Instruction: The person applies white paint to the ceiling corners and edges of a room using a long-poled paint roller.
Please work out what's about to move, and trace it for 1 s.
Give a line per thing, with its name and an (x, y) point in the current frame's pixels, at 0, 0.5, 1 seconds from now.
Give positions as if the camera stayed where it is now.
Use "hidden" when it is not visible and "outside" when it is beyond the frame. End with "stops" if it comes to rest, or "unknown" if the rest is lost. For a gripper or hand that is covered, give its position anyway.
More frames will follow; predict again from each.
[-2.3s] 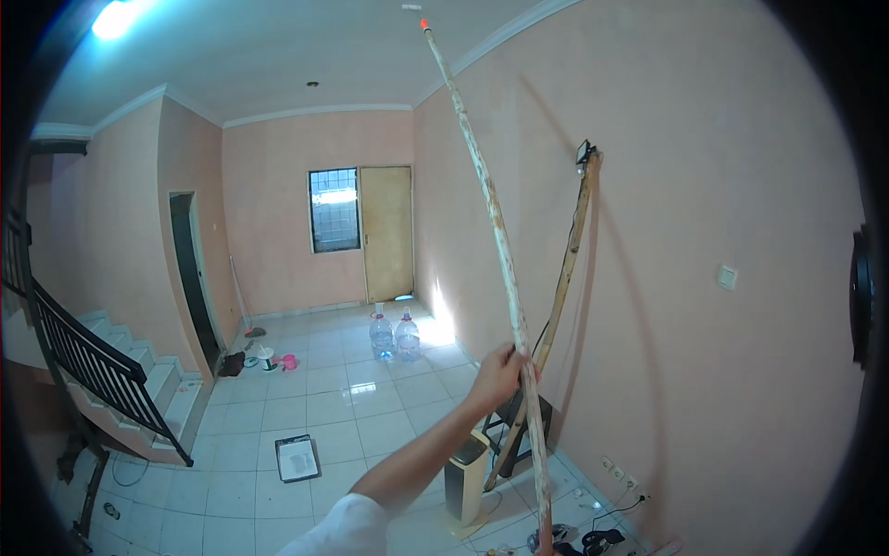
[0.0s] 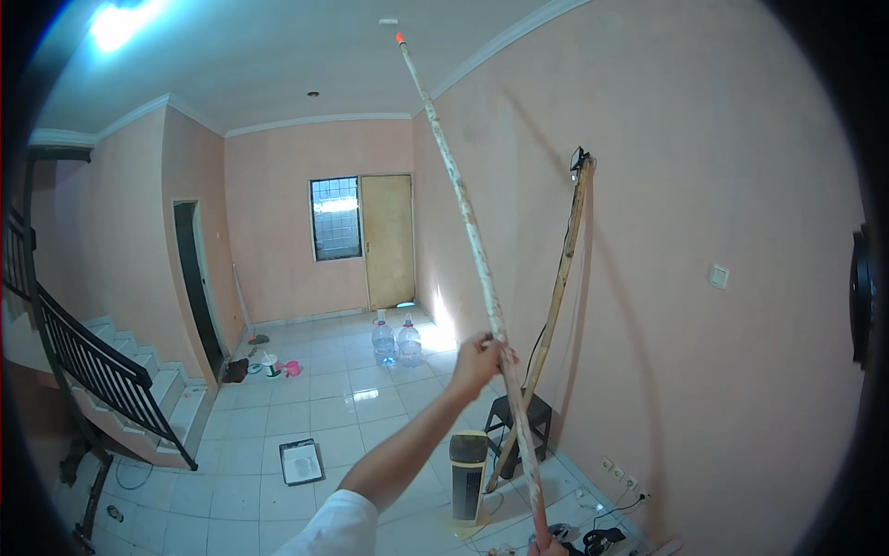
long-poled paint roller: (482, 264) (507, 261) (536, 257)

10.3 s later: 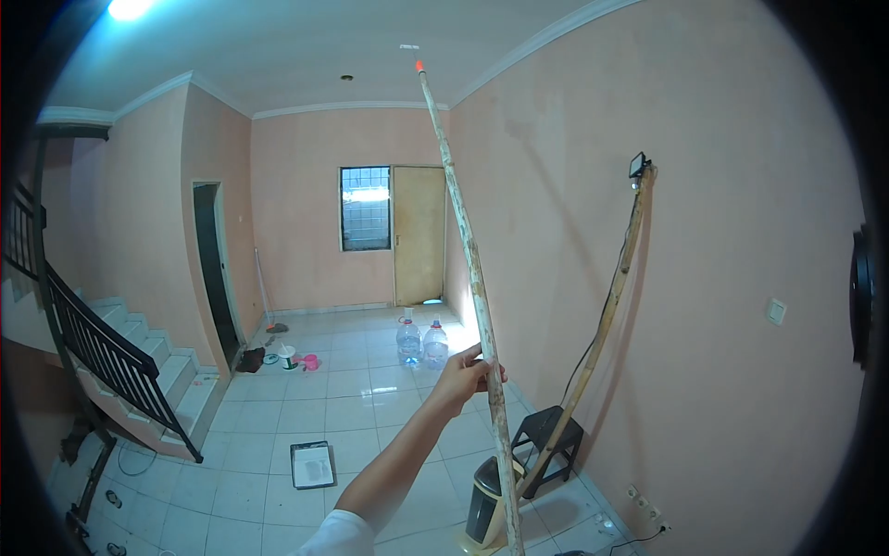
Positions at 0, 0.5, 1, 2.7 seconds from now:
long-poled paint roller: hidden (433, 247) (415, 211) (426, 262)

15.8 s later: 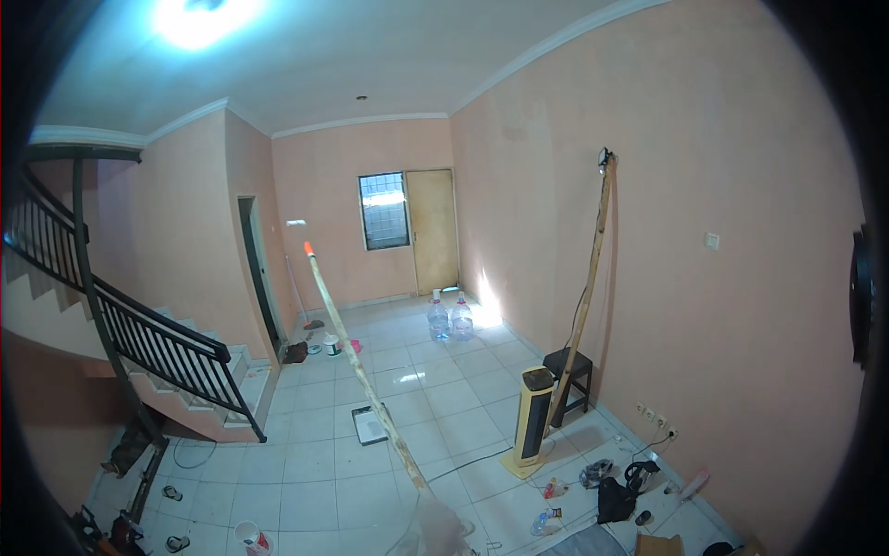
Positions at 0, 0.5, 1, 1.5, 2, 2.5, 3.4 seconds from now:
long-poled paint roller: hidden hidden hidden (353, 512) (348, 528) (347, 519) (363, 548)

